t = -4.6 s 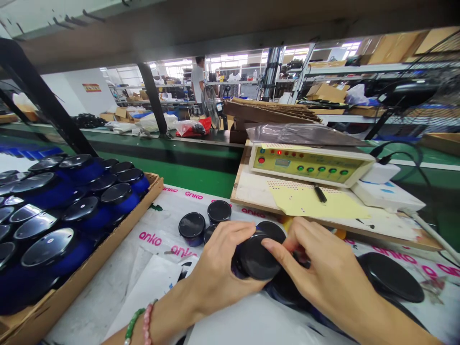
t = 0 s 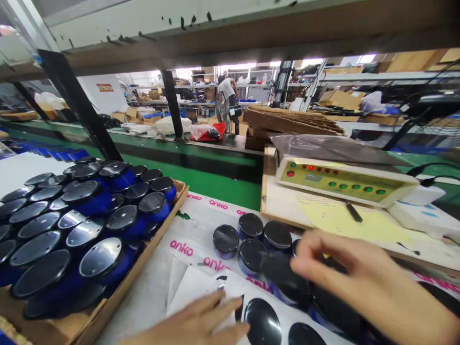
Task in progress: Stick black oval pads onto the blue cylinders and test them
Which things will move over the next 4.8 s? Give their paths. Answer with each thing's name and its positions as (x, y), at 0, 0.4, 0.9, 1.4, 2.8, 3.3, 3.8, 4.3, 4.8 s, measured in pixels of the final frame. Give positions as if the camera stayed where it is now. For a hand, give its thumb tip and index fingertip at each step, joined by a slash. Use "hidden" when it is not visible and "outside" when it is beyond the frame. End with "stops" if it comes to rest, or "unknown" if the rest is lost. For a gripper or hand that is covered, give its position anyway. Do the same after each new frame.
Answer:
black oval pad: (286, 275) (256, 248) (256, 254) stops
black oval pad: hidden hidden hidden hidden hidden hidden (299, 274) (225, 239) (226, 239)
white backing sheet of oval pads: (277, 318) (257, 303) (257, 303) (257, 303) (303, 339) (300, 343) (258, 298) stops
left hand: outside/(256, 315) (263, 279)/(250, 238) (263, 276)/(250, 237) (263, 272)/(250, 237) outside/(272, 334) outside/(269, 330) (224, 271)/(220, 235) (233, 265)/(228, 228) (235, 263)/(229, 229)
right hand: (284, 242)/(289, 255) (265, 231)/(268, 243) (262, 236)/(265, 247) (263, 239)/(268, 246) unknown

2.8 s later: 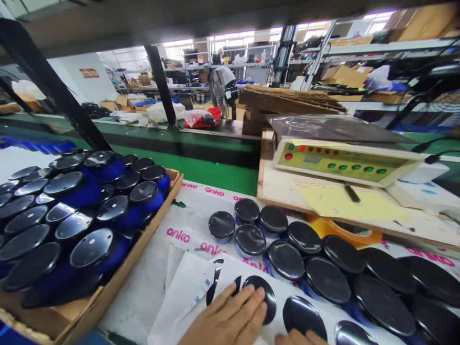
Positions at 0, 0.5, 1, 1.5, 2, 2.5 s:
black oval pad: hidden hidden (292, 255) (219, 224) stops
white backing sheet of oval pads: (295, 311) (291, 315) (252, 277) stops
left hand: (254, 328)/(265, 309) (250, 329)/(262, 305) (219, 255)/(214, 220) (228, 248)/(223, 214) stops

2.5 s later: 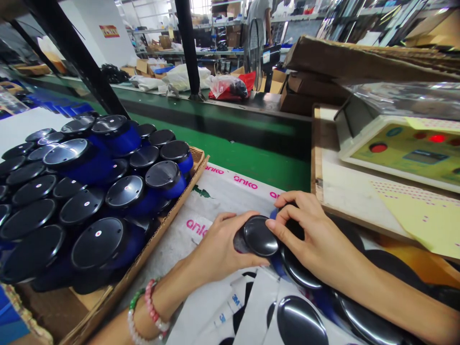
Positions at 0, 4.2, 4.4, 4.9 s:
black oval pad: (260, 235) (276, 249) stops
left hand: (273, 266)/(266, 221) outside (289, 228)/(303, 203) (301, 242)/(305, 209)

